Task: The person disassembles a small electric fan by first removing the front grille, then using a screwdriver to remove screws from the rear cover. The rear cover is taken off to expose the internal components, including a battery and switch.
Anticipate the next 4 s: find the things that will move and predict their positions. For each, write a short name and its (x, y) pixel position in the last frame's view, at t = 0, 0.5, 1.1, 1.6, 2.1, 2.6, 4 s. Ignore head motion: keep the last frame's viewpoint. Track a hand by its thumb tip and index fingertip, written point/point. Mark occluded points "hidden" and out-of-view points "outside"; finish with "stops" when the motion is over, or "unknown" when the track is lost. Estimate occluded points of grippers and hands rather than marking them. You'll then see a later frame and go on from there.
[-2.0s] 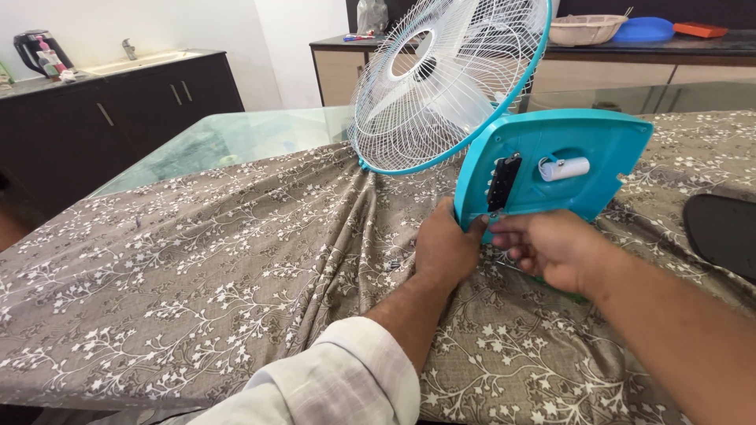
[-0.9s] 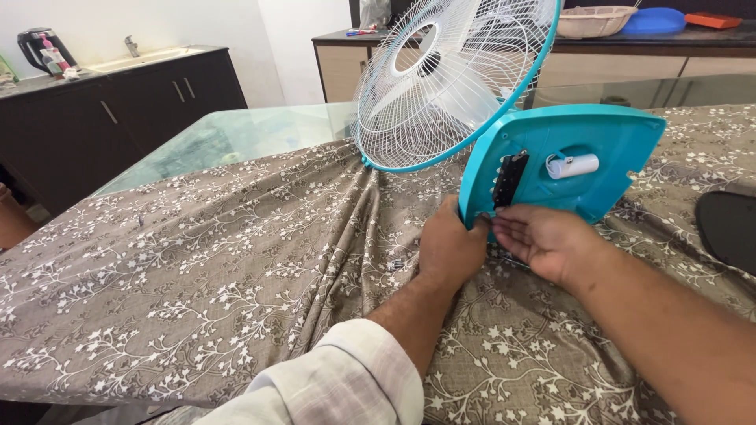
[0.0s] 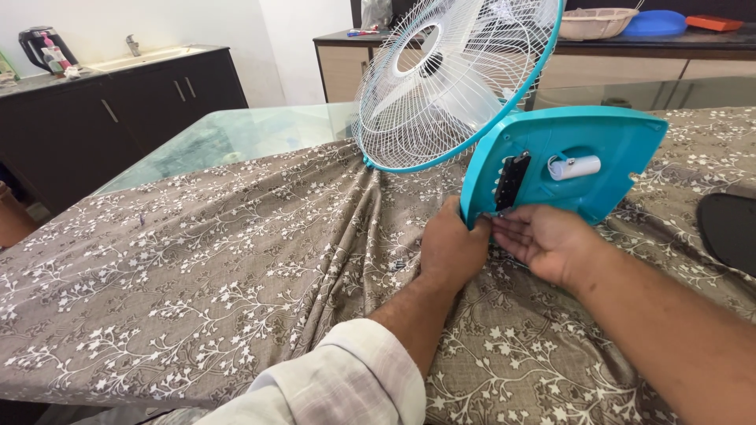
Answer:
green-handled screwdriver: (556, 285) (556, 285) hidden hidden hidden hidden (622, 210)
left hand: (484, 216)/(470, 210) (485, 216)/(471, 210) (485, 216)/(469, 211) (486, 217)/(469, 211) (486, 215)/(470, 211) (485, 214)/(469, 212) (518, 168)/(497, 108)
right hand: (508, 214)/(501, 212) (508, 216)/(506, 215) (500, 221)/(528, 204) (499, 224)/(515, 206) (500, 229)/(527, 210) (502, 233)/(521, 210) (577, 198)/(555, 208)

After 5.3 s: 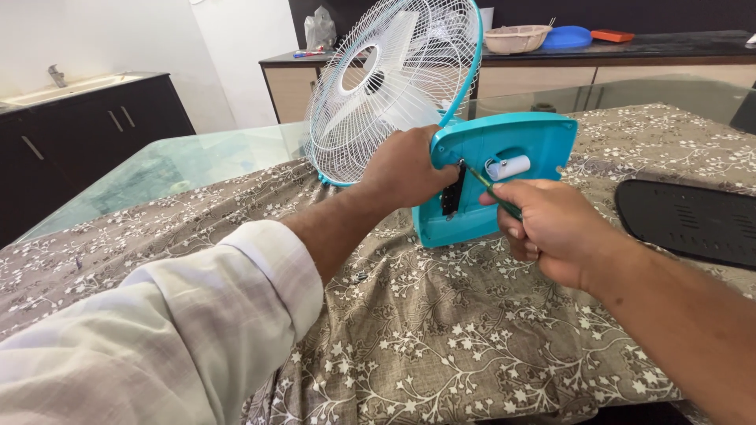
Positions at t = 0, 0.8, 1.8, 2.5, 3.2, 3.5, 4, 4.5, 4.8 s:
green-handled screwdriver: (499, 197) (495, 188) (499, 182) (495, 272) (506, 275) stops
left hand: (455, 172)/(442, 151) (456, 174)/(445, 151) (454, 176)/(443, 150) (449, 225)/(413, 193) (446, 227)/(419, 211) stops
right hand: (504, 187)/(487, 206) (487, 194)/(497, 180) (490, 192)/(505, 186) (477, 256)/(493, 259) (474, 162)/(471, 174) (459, 166)/(471, 172) (459, 165)/(472, 170) (481, 213)/(494, 210) (503, 286)/(520, 280)

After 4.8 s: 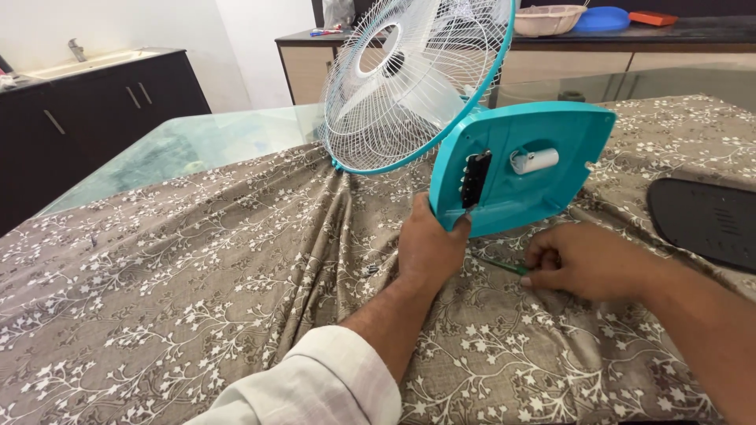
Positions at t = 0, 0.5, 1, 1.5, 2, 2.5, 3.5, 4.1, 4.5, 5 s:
green-handled screwdriver: (522, 270) (517, 209) (514, 203) (513, 202) (508, 201) (521, 193) (529, 188) (523, 271) stops
left hand: (466, 218)/(436, 201) (475, 185)/(422, 144) (483, 163)/(458, 119) (481, 163)/(456, 128) (478, 164)/(454, 132) (480, 160)/(456, 138) (482, 166)/(449, 124) (463, 210)/(435, 184) (463, 210)/(440, 197) (464, 210)/(442, 199)
right hand: (522, 284)/(540, 279) (518, 202)/(506, 221) (526, 190)/(503, 205) (528, 194)/(499, 205) (526, 193)/(497, 204) (522, 185)/(523, 191) (519, 201)/(537, 191) (494, 208)/(510, 207) (476, 159)/(494, 160) (479, 157)/(495, 161)

